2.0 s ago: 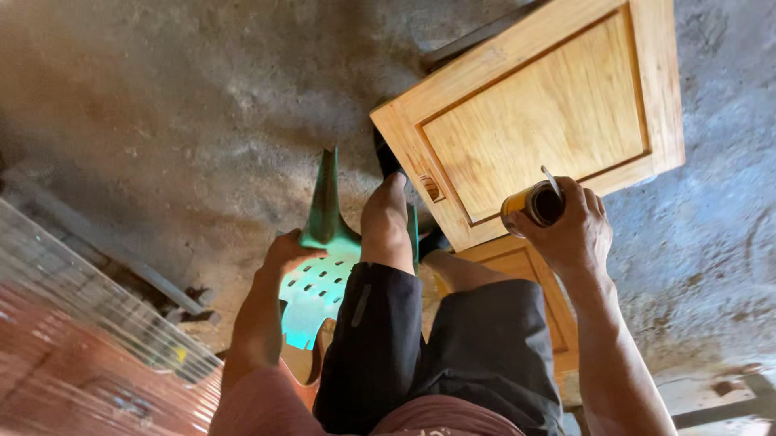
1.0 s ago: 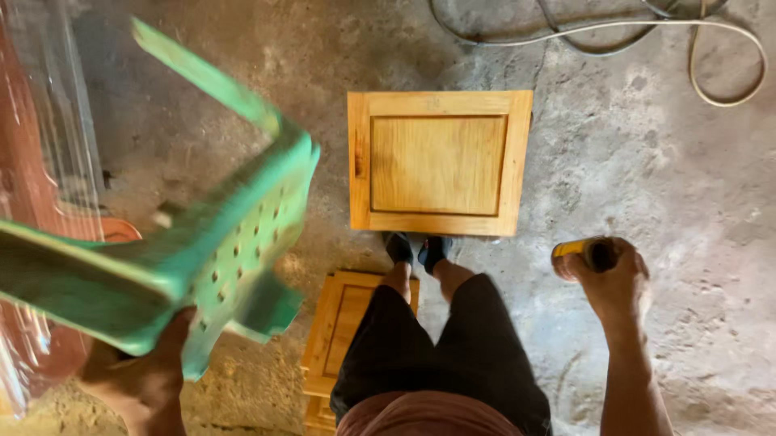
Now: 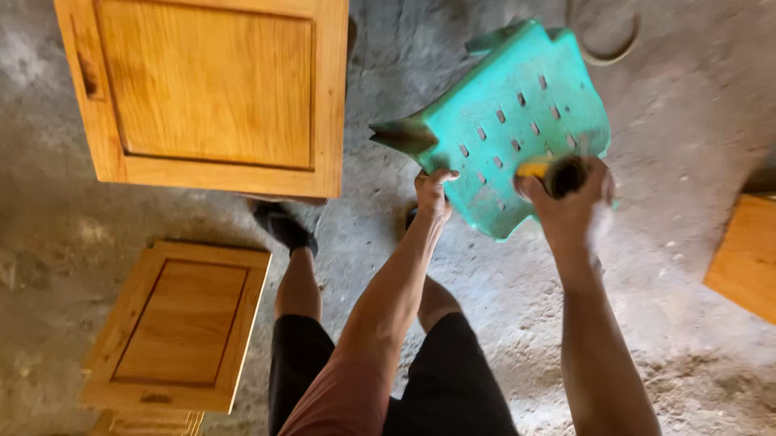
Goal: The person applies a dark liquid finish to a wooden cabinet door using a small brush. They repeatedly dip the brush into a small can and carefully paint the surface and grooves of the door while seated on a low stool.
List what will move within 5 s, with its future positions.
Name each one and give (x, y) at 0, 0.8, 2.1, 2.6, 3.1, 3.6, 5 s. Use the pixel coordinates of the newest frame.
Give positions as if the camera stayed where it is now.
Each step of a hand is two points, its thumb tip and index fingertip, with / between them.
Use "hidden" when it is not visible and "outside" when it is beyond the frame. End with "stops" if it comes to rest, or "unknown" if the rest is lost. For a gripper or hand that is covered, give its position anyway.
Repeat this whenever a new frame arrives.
green plastic stool: (515, 127) (501, 123) (501, 123) (501, 123) (501, 123) (501, 123) (317, 47)
small yellow can of finish: (553, 177) (298, 156) (144, 97) (20, 15) outside outside outside
small thin brush: hidden (305, 123) (163, 70) outside outside outside outside
wooden cabinet door: (212, 85) (212, 85) (225, 71) outside outside stops
left hand: (455, 167)/(449, 155) (122, 93)/(136, 102) outside/(161, 9) outside outside (57, 62)/(20, 52) (274, 45)/(271, 71)
right hand: (530, 182)/(584, 158) (284, 170)/(308, 128) (130, 113)/(164, 74) (19, 43)/outside outside outside outside

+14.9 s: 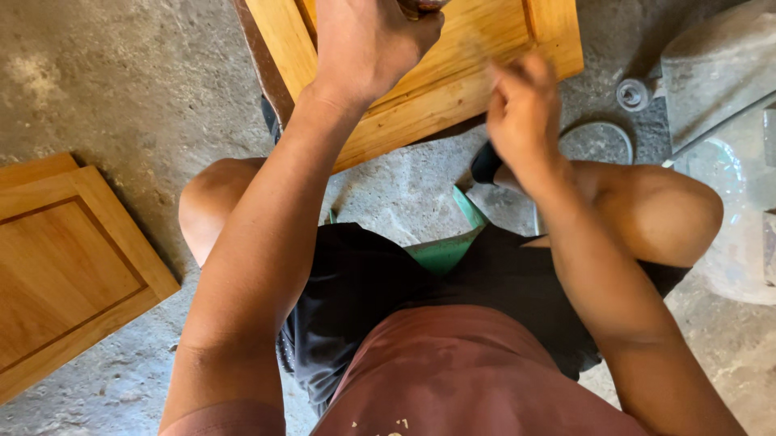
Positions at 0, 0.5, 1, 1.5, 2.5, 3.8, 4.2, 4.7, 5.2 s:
small yellow can of finish: hidden (470, 2) (482, 3) (492, 3) (495, 5) (486, 8) stops
small thin brush: (487, 58) (545, 12) (600, 50) (569, 54) (565, 58) (558, 60) (553, 68) (568, 56) (566, 58)
right hand: (492, 94)/(477, 70) (598, 40)/(580, 16) (628, 69)/(624, 57) (587, 91)/(579, 64) (583, 98)/(575, 71) (581, 88)/(571, 66) (577, 92)/(571, 74) (581, 85)/(573, 64) (576, 85)/(573, 60)

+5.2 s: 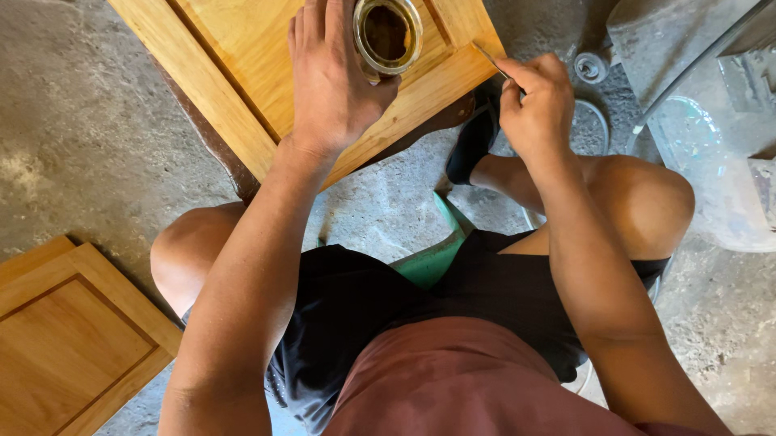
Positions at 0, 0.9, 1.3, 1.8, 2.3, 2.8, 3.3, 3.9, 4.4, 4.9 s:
small yellow can of finish: (387, 34) (381, 34) (381, 34) outside outside outside outside stops
small thin brush: (492, 61) (488, 54) (491, 65) (483, 47) outside outside outside outside outside outside
left hand: (386, 74)/outside (383, 76)/outside (382, 74)/outside (338, 41)/outside (322, 13)/outside (341, 27)/outside (355, 34)/outside stops
right hand: (509, 83)/(499, 61) (515, 85)/(501, 64) (513, 82)/(503, 68) (503, 66)/(493, 52) outside outside outside outside outside outside

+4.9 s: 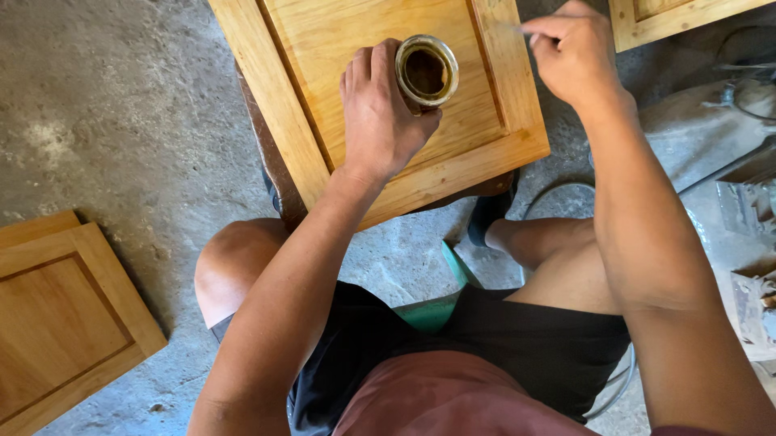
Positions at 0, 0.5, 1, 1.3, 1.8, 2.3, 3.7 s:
small thin brush: (512, 28) (506, 31) (511, 21) (510, 24) (525, 8) (504, 8) (494, 11)
right hand: (539, 39)/(524, 34) (539, 45)/(522, 35) (540, 40)/(524, 24) (538, 40)/(520, 33) (541, 21)/(530, 3) (528, 31)/(516, 11) (527, 22)/(511, 7)

